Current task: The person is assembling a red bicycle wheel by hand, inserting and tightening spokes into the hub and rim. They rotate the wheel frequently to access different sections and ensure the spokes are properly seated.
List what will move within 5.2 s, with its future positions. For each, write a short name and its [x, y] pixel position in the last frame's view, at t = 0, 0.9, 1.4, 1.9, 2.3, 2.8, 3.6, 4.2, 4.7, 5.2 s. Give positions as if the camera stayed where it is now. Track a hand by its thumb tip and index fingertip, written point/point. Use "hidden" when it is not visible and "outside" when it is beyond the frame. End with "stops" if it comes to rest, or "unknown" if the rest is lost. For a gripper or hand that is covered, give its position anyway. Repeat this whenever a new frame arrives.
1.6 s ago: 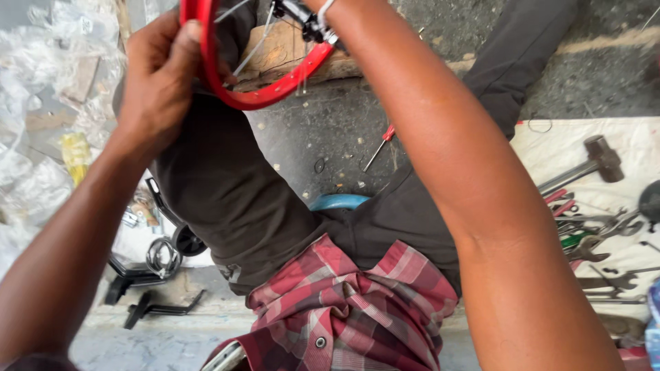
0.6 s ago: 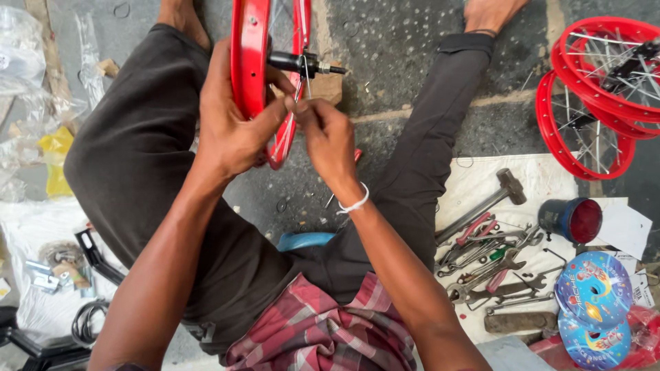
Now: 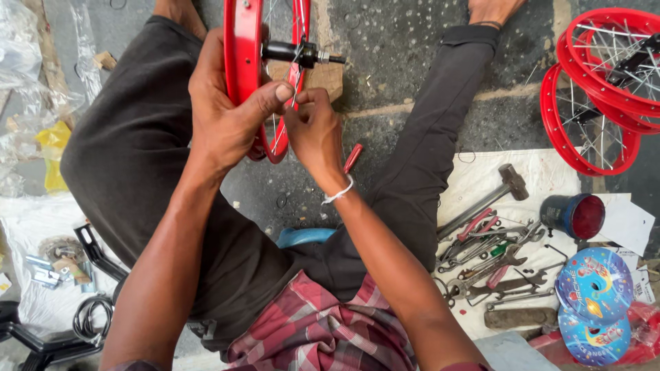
red spoked bicycle wheel: [268, 62] [265, 54] [244, 49] [262, 19] [241, 28] [228, 33] [230, 27] [252, 51] [272, 40] [252, 49]
left hand: [292, 86]/[260, 49] [291, 92]/[262, 54] [290, 85]/[252, 17] [305, 84]/[253, 16] [306, 85]/[258, 23] [288, 76]/[264, 41] [291, 77]/[266, 24] [291, 91]/[229, 22] [308, 94]/[287, 45] [296, 74]/[258, 41]
right hand: [290, 108]/[303, 106] [270, 63]/[281, 68] [386, 81]/[388, 79] [386, 38]/[387, 50] [234, 30]/outside [250, 45]/[233, 21] [249, 32]/[259, 23] [274, 3]/outside unknown

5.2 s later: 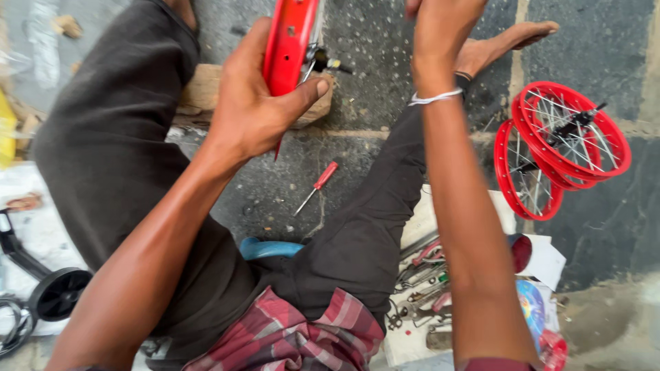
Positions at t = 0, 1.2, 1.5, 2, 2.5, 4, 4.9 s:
red spoked bicycle wheel: [292, 52] [286, 24] [278, 27] [277, 31] [281, 29] [282, 37] [282, 31]
small metal spoke nipple: hidden [319, 40] [307, 49] hidden hidden hidden hidden
left hand: [328, 85]/[298, 45] [338, 65]/[314, 42] [335, 70]/[314, 42] [334, 62]/[318, 51] [329, 85]/[326, 43] [343, 95]/[331, 47] [337, 86]/[326, 51]

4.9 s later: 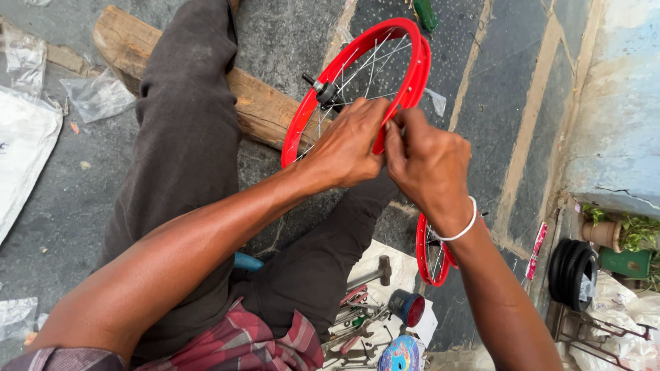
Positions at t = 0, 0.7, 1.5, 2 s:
red spoked bicycle wheel: [354, 95] [355, 93] [364, 125] [364, 121]
left hand: [377, 149]/[382, 124] [379, 145]/[380, 100] [342, 113]/[339, 85] [335, 108]/[334, 79]
right hand: [391, 126]/[397, 126] [401, 126]/[403, 123] [344, 121]/[334, 109] [336, 130]/[337, 114]

